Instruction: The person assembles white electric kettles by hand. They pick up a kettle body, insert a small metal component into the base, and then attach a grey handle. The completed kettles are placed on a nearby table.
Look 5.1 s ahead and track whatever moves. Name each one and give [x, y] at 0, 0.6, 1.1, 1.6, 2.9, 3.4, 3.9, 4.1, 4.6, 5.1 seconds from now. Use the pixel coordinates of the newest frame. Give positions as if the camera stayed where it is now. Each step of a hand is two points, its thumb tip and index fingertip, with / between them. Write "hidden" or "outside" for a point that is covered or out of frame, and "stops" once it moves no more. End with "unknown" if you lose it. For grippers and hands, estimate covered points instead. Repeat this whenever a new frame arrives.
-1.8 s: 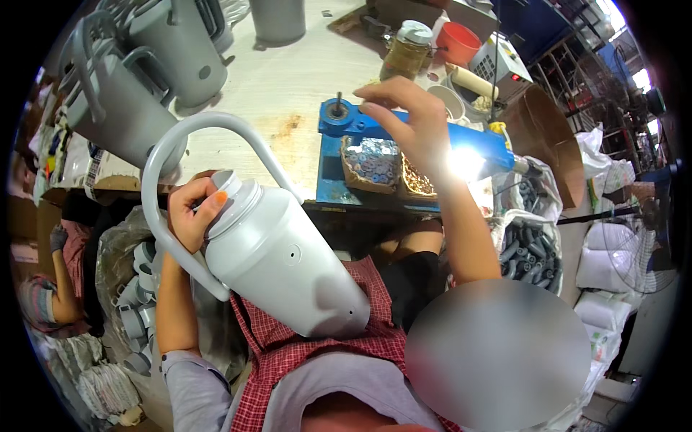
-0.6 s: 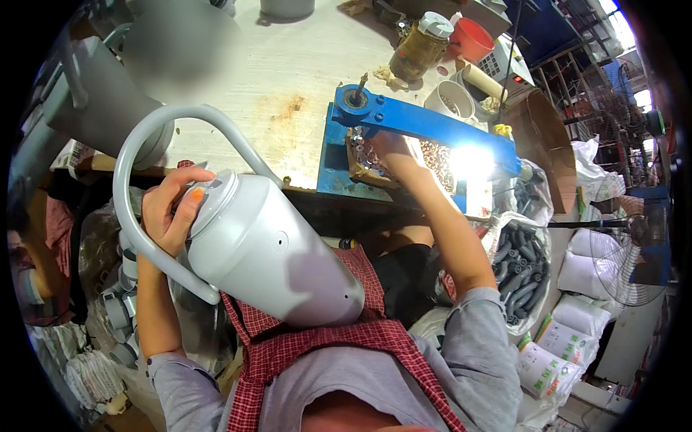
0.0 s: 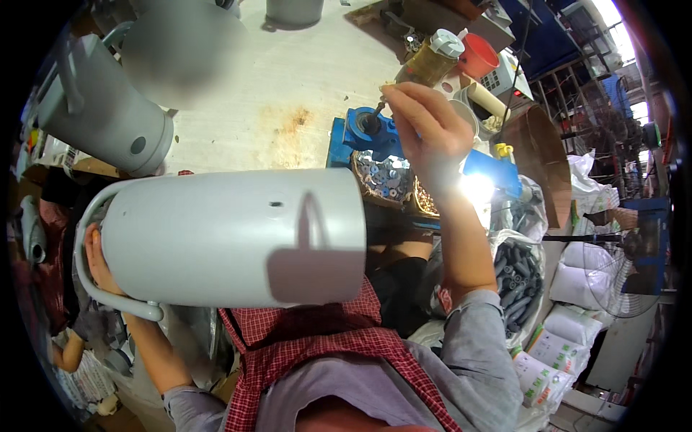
light grey kettle body with loop handle: [232, 238] [321, 138] [401, 140] [413, 162] [386, 134] [395, 132] [367, 128] [366, 131] [363, 128] [374, 130]
dark grey side handle: hidden hidden hidden hidden [555, 264] [455, 111] [415, 93] [409, 95] [417, 89] [420, 97]
left hand: [101, 241]/[100, 227] [149, 155]/[150, 144] [294, 137]/[266, 111] [280, 143]/[275, 118] [251, 113]/[249, 100] [306, 129]/[298, 110] [315, 127]/[303, 105] [311, 127]/[299, 106] [315, 125]/[303, 103] [320, 132]/[309, 110]
right hand: [400, 105]/[393, 94] [443, 189]/[445, 171] [487, 202]/[487, 192] [483, 215]/[484, 207] [547, 259]/[553, 257] [444, 129]/[443, 91] [409, 110]/[400, 77] [405, 112]/[394, 79] [410, 108]/[396, 75] [411, 113]/[399, 85]

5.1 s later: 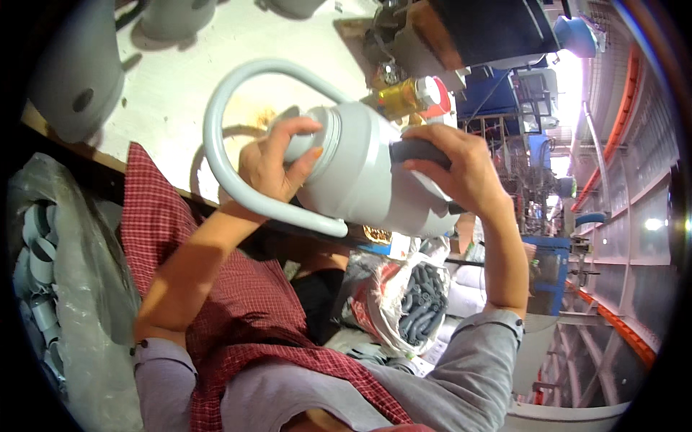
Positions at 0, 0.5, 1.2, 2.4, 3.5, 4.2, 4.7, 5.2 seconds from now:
light grey kettle body with loop handle: [373, 167] [379, 178] [373, 189] [175, 180] [178, 184] [176, 190] [149, 203] [173, 197]
dark grey side handle: [427, 154] [420, 149] [400, 142] [135, 57] [131, 73] [125, 87] [67, 83] [114, 79]
left hand: [316, 151]/[311, 123] [308, 149]/[300, 123] [270, 100]/[277, 90] [24, 251]/[23, 229] [31, 264]/[28, 242] [31, 259]/[25, 236] unknown
right hand: [412, 164]/[413, 137] [402, 170]/[401, 139] [380, 165]/[392, 134] [366, 197]/[366, 191] [402, 141]/[400, 140] [377, 134]/[371, 137] [362, 203]/[359, 195] [340, 164]/[340, 158]

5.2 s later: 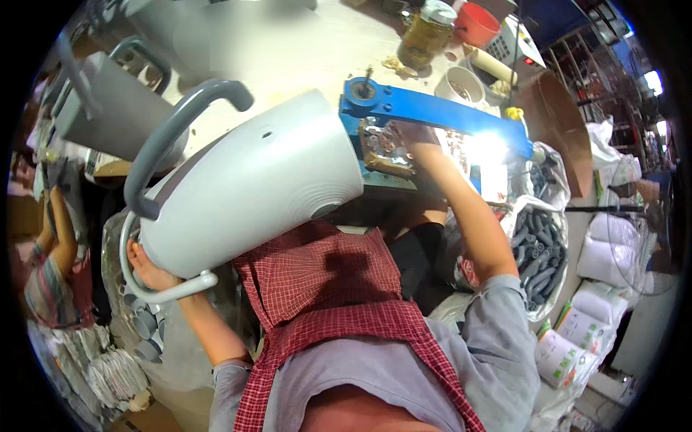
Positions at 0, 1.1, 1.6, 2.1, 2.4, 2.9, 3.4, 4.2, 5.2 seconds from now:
light grey kettle body with loop handle: [251, 186] [257, 182] [267, 169] [291, 127] [310, 115] [306, 123] [303, 124] [288, 125] [207, 108]
dark grey side handle: [173, 124] [168, 134] [176, 113] [241, 51] [266, 41] [255, 45] [274, 51] [300, 58] [189, 95]
left hand: [147, 245]/[136, 239] [138, 247]/[137, 235] [136, 230]/[134, 219] [142, 185]/[142, 173] [159, 160]/[160, 150] [169, 154]/[169, 146] [168, 148]/[171, 137] [188, 154]/[188, 143] [172, 134]/[175, 121]
right hand: [394, 117]/[395, 111] [397, 68]/[392, 55] [389, 70]/[377, 58] [426, 106]/[425, 97] [431, 100]/[432, 96] [381, 44]/outside [365, 52]/[355, 26] [386, 69]/[383, 44] [501, 325]/[508, 322]

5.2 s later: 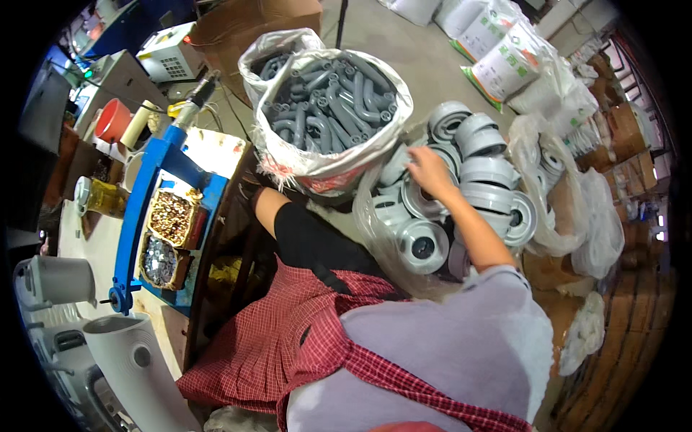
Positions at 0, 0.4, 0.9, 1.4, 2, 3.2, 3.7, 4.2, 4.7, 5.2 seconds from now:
light grey kettle body with loop handle: [135, 373] [179, 359] [197, 353] [208, 353] [187, 393] [186, 421] outside [124, 426] stops
light grey kettle body with loop handle: [56, 281] [56, 281] [56, 281] [56, 281] [56, 281] [56, 281] [56, 281] [65, 322] [84, 369] outside
dark grey side handle: [128, 367] [138, 389] [148, 369] [157, 379] outside outside [109, 403] [115, 414] stops
round grey base cap: hidden hidden hidden [148, 250] [139, 270] [130, 340] [169, 410] [148, 408] stops
left hand: [146, 401]/[141, 395] outside outside/[187, 429] outside outside outside unknown
right hand: [405, 159]/[406, 147] [432, 206]/[423, 194] [416, 182]/[411, 175] [170, 348]/[115, 311] [161, 379]/[129, 352] [157, 407]/[115, 385] [52, 325]/[45, 310] unknown

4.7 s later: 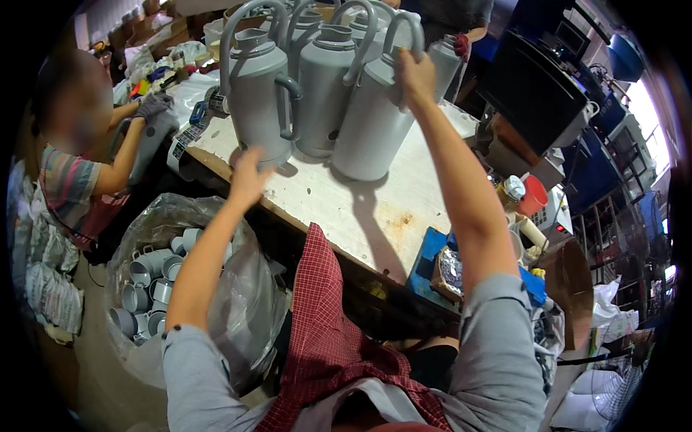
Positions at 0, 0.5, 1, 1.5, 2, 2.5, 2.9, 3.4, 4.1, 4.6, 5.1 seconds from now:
light grey kettle body with loop handle: [376, 119] [390, 284] [394, 344] [375, 328] [339, 326] [344, 330] [336, 330] [332, 325] [329, 253] [434, 244] [467, 253]
left hand: [277, 177]/[266, 162] [264, 240]/[261, 237] [381, 273]/[369, 264] [341, 244]/[335, 243] [274, 257]/[274, 252] [276, 267]/[268, 274] [262, 267]/[251, 278] [245, 254]/[258, 259] [214, 236]/[229, 230] [348, 203]/[357, 210] [411, 220]/[415, 230]
right hand: [398, 49]/[400, 59] [560, 166]/[521, 153] [468, 287]/[473, 275] [472, 266]/[479, 255] [490, 283]/[492, 278] [470, 225]/[473, 220] [480, 236]/[480, 230] [453, 279]/[453, 274] [481, 230]/[483, 221] [506, 286]/[509, 279] [529, 297]/[531, 292]

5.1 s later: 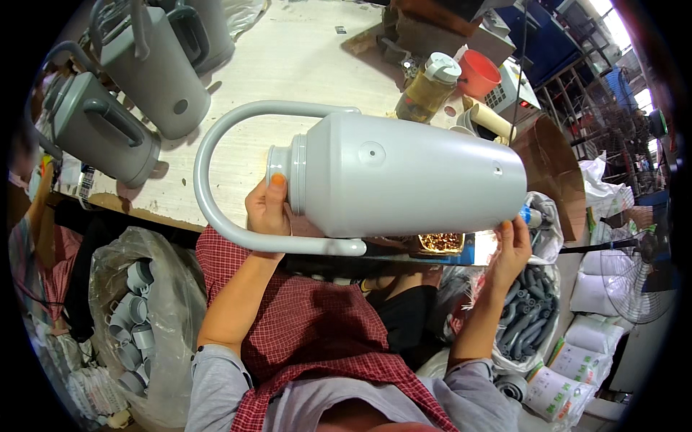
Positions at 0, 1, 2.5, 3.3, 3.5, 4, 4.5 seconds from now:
light grey kettle body with loop handle: [400, 176] [377, 159] [393, 180] [385, 186] [382, 186] [409, 184] [410, 185]
left hand: [274, 179]/[296, 182] [250, 167]/[251, 145] [288, 167]/[307, 173] [297, 172]/[308, 192] [296, 172]/[307, 195] [315, 163]/[324, 185] [292, 142]/[318, 162]
right hand: [507, 220]/[509, 210] [499, 313]/[506, 319] [416, 152]/[407, 119] [397, 152]/[383, 121] [396, 156]/[383, 124] [405, 163]/[392, 129] [384, 155]/[388, 106]

